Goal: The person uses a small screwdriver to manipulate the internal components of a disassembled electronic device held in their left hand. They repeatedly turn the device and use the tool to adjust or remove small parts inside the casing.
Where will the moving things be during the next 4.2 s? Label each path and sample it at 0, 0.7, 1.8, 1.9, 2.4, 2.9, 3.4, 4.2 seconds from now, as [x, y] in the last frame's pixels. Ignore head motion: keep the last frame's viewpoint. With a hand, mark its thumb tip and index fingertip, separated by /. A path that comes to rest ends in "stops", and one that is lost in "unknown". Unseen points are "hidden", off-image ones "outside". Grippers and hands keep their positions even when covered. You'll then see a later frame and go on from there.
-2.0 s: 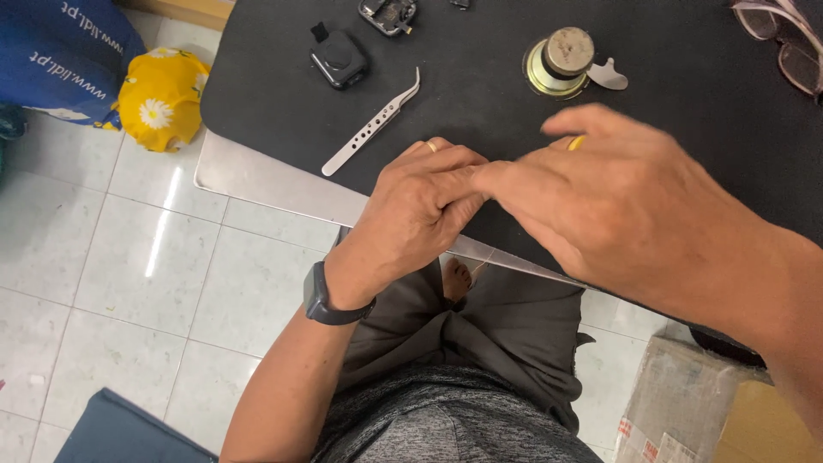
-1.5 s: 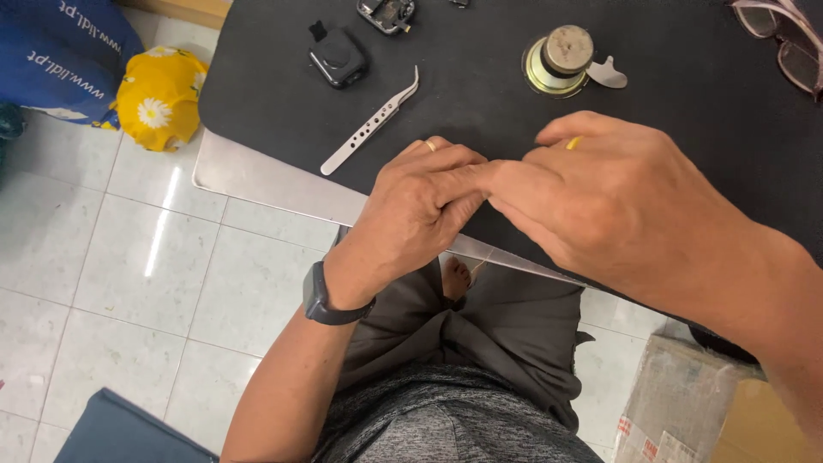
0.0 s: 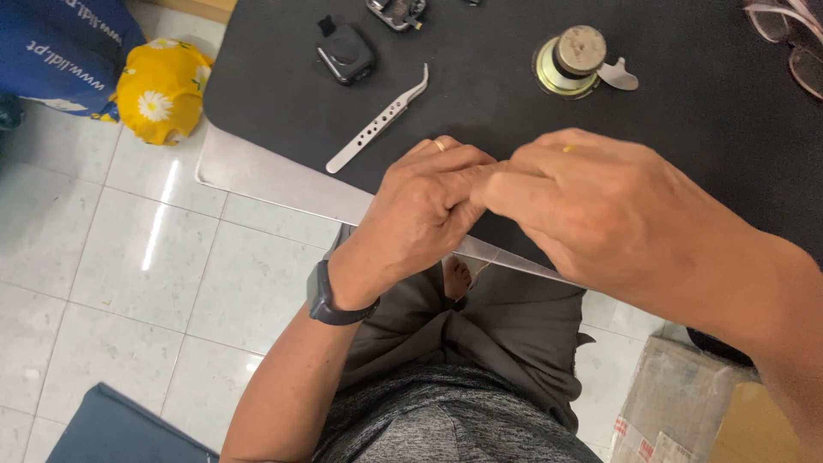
gold smartwatch casing: hidden hidden [532, 172] [532, 177] [539, 189] [573, 185] [583, 189] [581, 183]
small brass screwdriver: hidden hidden [698, 213] [691, 209] [674, 211] [682, 214] [674, 225] [672, 208]
left hand: [500, 188]/[507, 190] [492, 180]/[511, 180] [533, 191]/[534, 154] [540, 206]/[535, 154] [544, 199]/[550, 168] [560, 183]/[578, 169] [575, 190]/[585, 174] [580, 170]/[571, 184]
right hand: [531, 177]/[532, 220] [513, 157]/[557, 223] [725, 183]/[745, 158] [718, 181]/[736, 154] [693, 196]/[747, 155] [674, 197]/[749, 151] [655, 215]/[753, 171] [642, 182]/[695, 160]

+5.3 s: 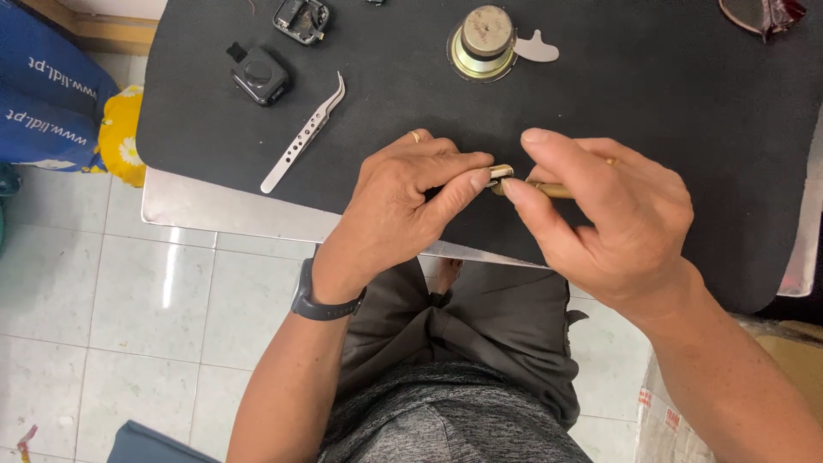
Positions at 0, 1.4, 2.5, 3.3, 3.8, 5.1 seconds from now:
left hand: [486, 177]/[499, 162] [482, 178]/[498, 170] [440, 174]/[416, 189] [456, 171]/[419, 186] [475, 164]/[429, 197] [476, 157]/[419, 193]
right hand: [511, 164]/[537, 141] [484, 180]/[498, 172] [496, 166]/[435, 169] [475, 177]/[435, 161] [490, 180]/[450, 190] [464, 165]/[498, 180]

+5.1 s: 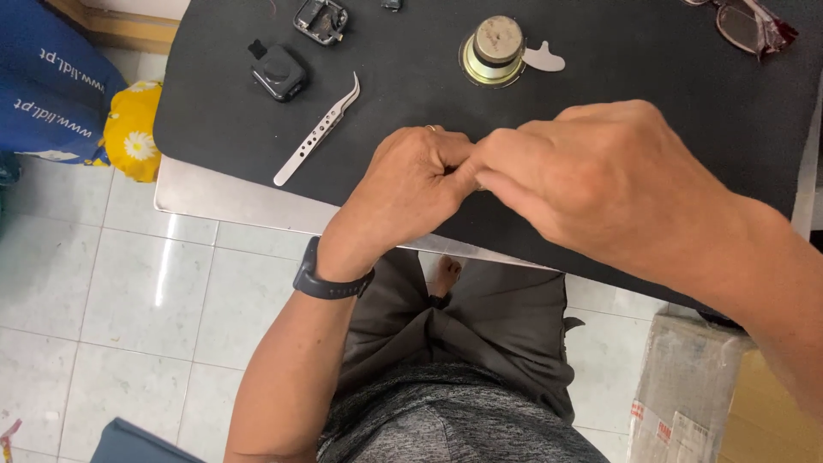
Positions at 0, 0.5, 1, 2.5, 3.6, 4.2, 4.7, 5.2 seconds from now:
small brass screwdriver: hidden hidden hidden [568, 165] [565, 164] hidden hidden [592, 185]
left hand: [493, 154]/[436, 187] [477, 159]/[438, 181] [475, 167]/[441, 187] [503, 152]/[450, 188] [500, 154]/[451, 186] [508, 153]/[458, 196] [503, 154]/[456, 194] [505, 154]/[463, 192]
right hand: [483, 160]/[516, 174] [485, 158]/[507, 185] [506, 161]/[471, 172] [542, 158]/[539, 145] [537, 156]/[535, 147] [518, 155]/[518, 162] [527, 163]/[530, 164] [540, 145]/[553, 157]

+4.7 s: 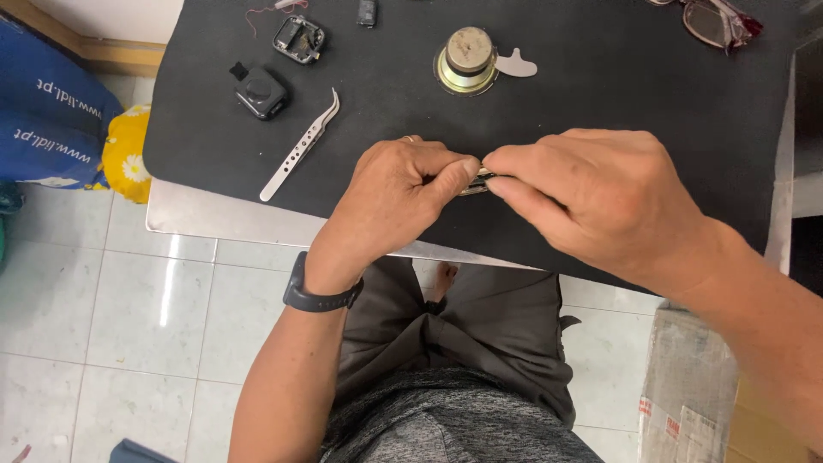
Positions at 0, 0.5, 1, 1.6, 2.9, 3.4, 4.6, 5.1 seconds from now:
left hand: [475, 161]/[433, 202] [476, 162]/[439, 200] [477, 168]/[480, 195] [478, 162]/[431, 199] [479, 159]/[425, 198] [487, 156]/[424, 195] [486, 155]/[425, 194] [486, 158]/[431, 199]
right hand: [497, 169]/[499, 170] [508, 152]/[520, 162] [506, 156]/[518, 164] [504, 157]/[516, 165] [488, 162]/[480, 169] [478, 168]/[479, 171] [510, 175]/[474, 171] [499, 162]/[467, 173]

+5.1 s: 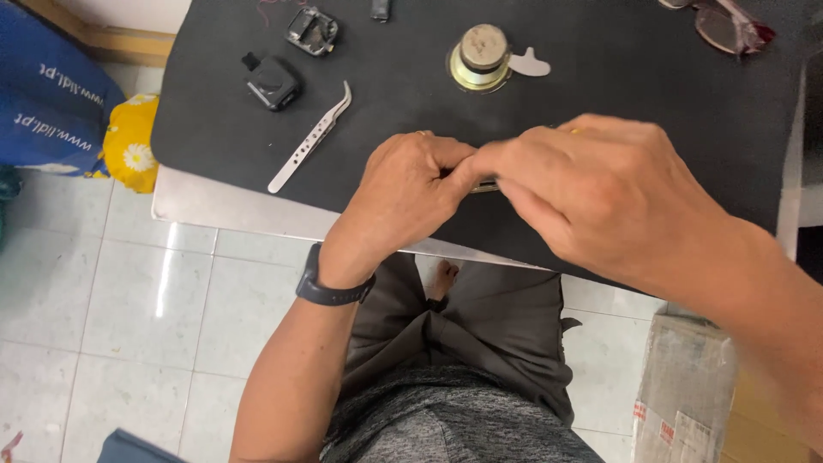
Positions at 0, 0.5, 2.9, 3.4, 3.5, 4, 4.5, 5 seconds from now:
gold smartwatch casing: [485, 185] [488, 182] [466, 151] [398, 143] [406, 142] [408, 135] [410, 144] [418, 140]
small brass screwdriver: hidden hidden hidden outside outside [615, 2] [604, 20] [515, 130]
left hand: [500, 152]/[442, 193] [489, 153]/[437, 187] [452, 151]/[465, 123] [410, 170]/[391, 110] [411, 166]/[399, 110] [421, 151]/[398, 108] [425, 159]/[410, 111] [424, 164]/[422, 98]
right hand: [513, 157]/[481, 167] [508, 154]/[504, 159] unknown

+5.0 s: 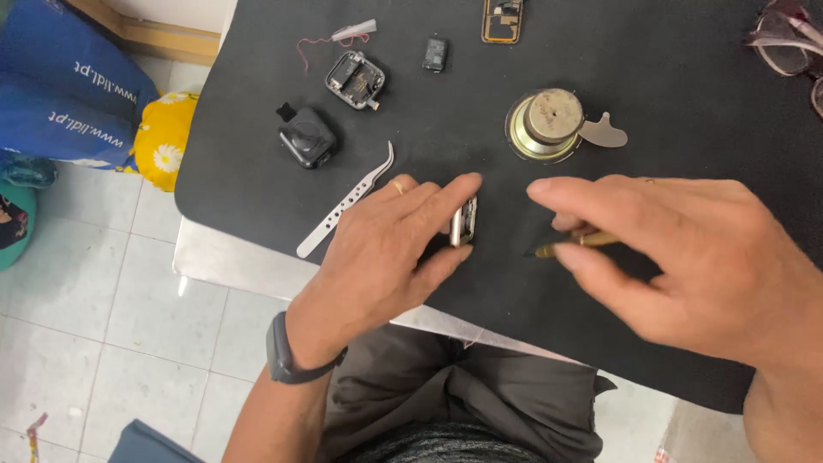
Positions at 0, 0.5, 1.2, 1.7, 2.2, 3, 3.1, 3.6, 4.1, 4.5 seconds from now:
gold smartwatch casing: [463, 221] [483, 228] [487, 224] [479, 231] [482, 228] [479, 231] [474, 232] [482, 227] [487, 227] [479, 228]
small brass screwdriver: [585, 240] [528, 245] hidden hidden hidden hidden hidden hidden hidden hidden
left hand: [467, 244]/[473, 180] [457, 232]/[499, 190] [479, 227]/[480, 202] [473, 241]/[481, 219] [472, 239]/[480, 219] [474, 240]/[483, 223] stops
right hand: [568, 233]/[545, 197] [536, 177]/[508, 183] [509, 220]/[502, 215] [505, 223]/[495, 227] [496, 223]/[497, 221] [482, 221]/[505, 227] [479, 225]/[498, 229] [499, 215]/[505, 216] [519, 205]/[498, 220] [493, 217]/[496, 220]

